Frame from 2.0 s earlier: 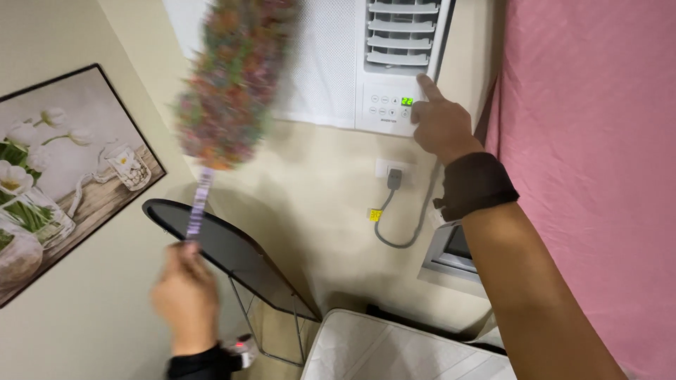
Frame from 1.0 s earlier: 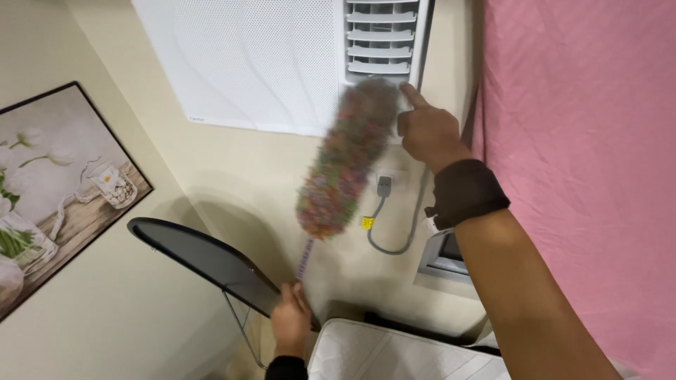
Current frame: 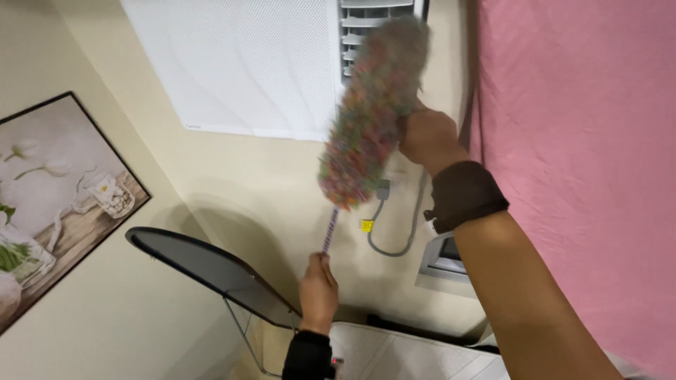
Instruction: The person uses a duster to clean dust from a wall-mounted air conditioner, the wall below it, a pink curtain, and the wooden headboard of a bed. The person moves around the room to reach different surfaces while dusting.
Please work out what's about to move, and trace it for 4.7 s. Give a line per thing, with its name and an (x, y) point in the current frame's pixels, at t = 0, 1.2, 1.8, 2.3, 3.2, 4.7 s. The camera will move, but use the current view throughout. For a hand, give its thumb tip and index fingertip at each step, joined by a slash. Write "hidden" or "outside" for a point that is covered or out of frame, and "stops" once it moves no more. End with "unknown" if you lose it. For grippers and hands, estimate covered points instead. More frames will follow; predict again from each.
multicolored fluffy duster: (364, 135) (314, 79) (336, 102) (366, 127) (430, 70) (418, 264)
pink curtain: (581, 169) (581, 169) (581, 169) (581, 169) (646, 148) (626, 185)
left hand: (326, 258)/(323, 257) (317, 216)/(317, 217) (319, 237)/(317, 235) (336, 256)/(333, 248) (417, 197)/(414, 197) (376, 324)/(371, 323)
right hand: (408, 138)/(403, 137) (404, 130)/(405, 133) (407, 139)/(399, 140) (413, 139)/(410, 137) (472, 143)/(456, 111) (490, 241)/(496, 205)

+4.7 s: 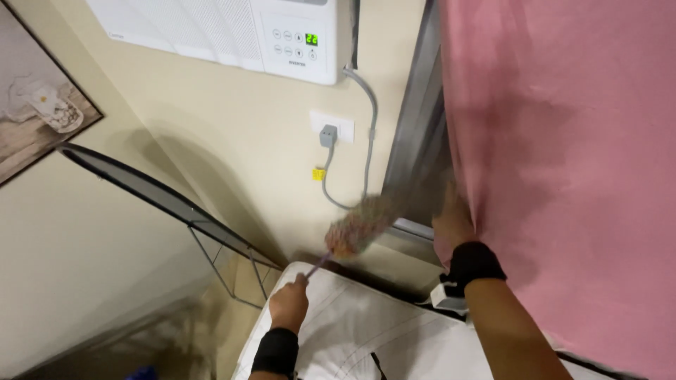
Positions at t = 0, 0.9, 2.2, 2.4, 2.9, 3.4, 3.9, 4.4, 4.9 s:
multicolored fluffy duster: (361, 227) (372, 199) (372, 75) (371, 100) (371, 92) (336, 276) (311, 156) (367, 261) (358, 90)
pink curtain: (568, 174) (564, 188) (559, 192) stops
left hand: (304, 279)/(302, 278) (317, 276)/(314, 273) (373, 200)/(368, 192) (375, 216)/(371, 211) (354, 220)/(349, 206) (274, 326)/(270, 327) (258, 249)/(256, 246) (278, 273)/(270, 268) (288, 154)/(289, 143)
right hand: (436, 215)/(452, 177) (445, 255)/(465, 239) (416, 283)/(415, 246) (423, 286)/(420, 249) (423, 287)/(418, 256) (414, 283)/(414, 256) (440, 284)/(443, 251) (426, 291)/(430, 270) (424, 301)/(428, 278)

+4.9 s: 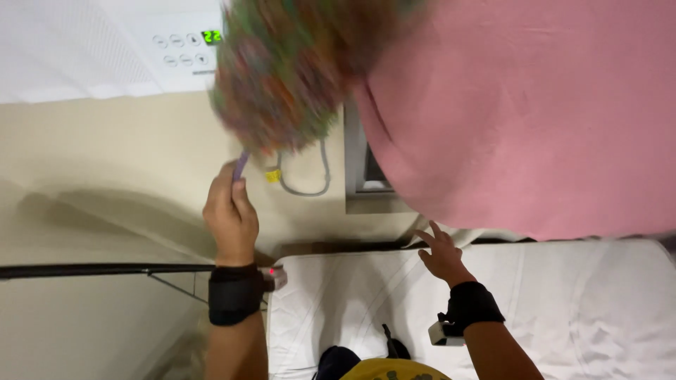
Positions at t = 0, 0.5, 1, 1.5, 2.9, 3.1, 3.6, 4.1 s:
multicolored fluffy duster: (290, 74) (349, 254) (399, 86) (458, 150) (411, 250) (429, 255) (482, 71) (471, 265)
left hand: (238, 178)/(233, 164) (267, 256)/(272, 254) (289, 184)/(294, 170) (316, 194)/(320, 186) (358, 239)/(363, 233) (360, 243)/(363, 239) (394, 169)/(400, 149) (402, 254)/(400, 253)
right hand: (420, 254)/(415, 232) (426, 269)/(421, 254) (430, 266)/(429, 248) (437, 287)/(437, 272) (446, 320)/(455, 303) (443, 318)/(451, 301) (444, 302)/(450, 286) (511, 314)/(514, 298)

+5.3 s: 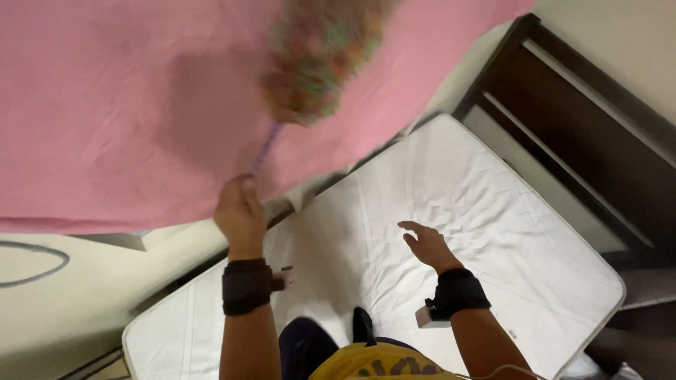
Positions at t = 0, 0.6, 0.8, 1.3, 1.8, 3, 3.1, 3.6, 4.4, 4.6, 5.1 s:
multicolored fluffy duster: (314, 65) (322, 231) (339, 139) (316, 177) (322, 94) (282, 43) (287, 40) (345, 84) (346, 100) (345, 48) (349, 124)
left hand: (248, 185)/(251, 180) (263, 255)/(250, 260) (257, 217)/(249, 222) (250, 226)/(246, 226) (229, 188)/(219, 178) (253, 156)/(249, 141) (257, 162)/(253, 146) (266, 192)/(262, 177) (275, 191)/(276, 185) (273, 182)/(264, 165) (279, 207)/(282, 206)
right hand: (405, 236)/(400, 225) (392, 233)/(386, 225) (384, 228)/(379, 219) (370, 216)/(364, 207) (364, 215)/(359, 206) (343, 175)/(352, 155) (336, 166)/(344, 146) (313, 206)/(308, 177) (276, 195)/(284, 186) (261, 181)/(258, 161) (275, 200)/(274, 191)

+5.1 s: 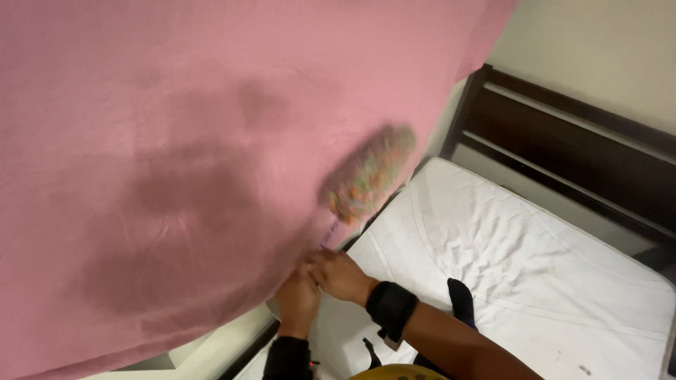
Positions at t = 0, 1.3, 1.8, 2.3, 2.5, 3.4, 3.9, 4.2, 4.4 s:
multicolored fluffy duster: (362, 183) (371, 132) (254, 71) (396, 205) (398, 152) (409, 172) (314, 81) (440, 12) (406, 17)
left hand: (312, 274)/(315, 272) (338, 220)/(330, 219) (330, 185)/(312, 188) (357, 246)/(352, 246) (362, 232)/(357, 231) (386, 227)/(379, 230) (404, 144)/(398, 140) (433, 117)/(424, 114) (423, 128)/(417, 125)
right hand: (310, 268)/(306, 260) (331, 217)/(326, 203) (310, 192)/(296, 177) (355, 252)/(351, 246) (358, 226)/(353, 221) (385, 223)/(383, 225) (419, 125)/(410, 121) (435, 111)/(427, 105) (439, 107)/(425, 102)

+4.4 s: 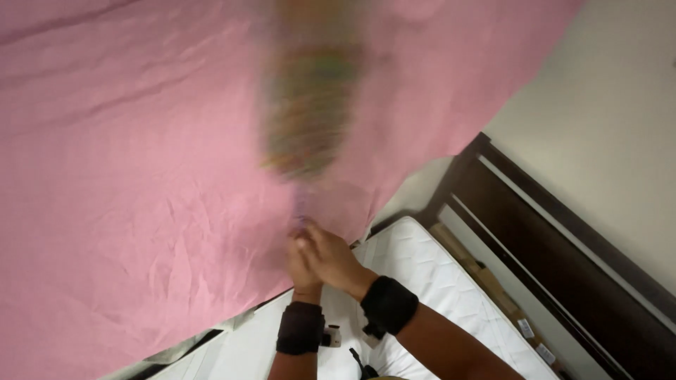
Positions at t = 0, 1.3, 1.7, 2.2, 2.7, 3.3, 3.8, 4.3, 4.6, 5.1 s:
multicolored fluffy duster: (308, 106) (418, 72) (360, 154) (359, 195) (364, 222) (394, 195) (426, 126) (392, 70) (424, 192) (382, 78)
left hand: (308, 240)/(309, 229) (341, 207)/(337, 191) (313, 255)/(311, 250) (301, 271)/(299, 273) (313, 282)/(310, 284) (326, 264)/(327, 260) (353, 225)/(352, 223) (355, 183)/(349, 174) (367, 211)/(363, 215) (361, 190)/(358, 182)
right hand: (300, 241)/(299, 222) (333, 203)/(331, 190) (310, 251)/(313, 247) (301, 268)/(306, 262) (319, 282)/(318, 275) (331, 260)/(334, 257) (355, 222)/(355, 209) (356, 176)/(355, 165) (371, 213)/(371, 211) (353, 186)/(353, 171)

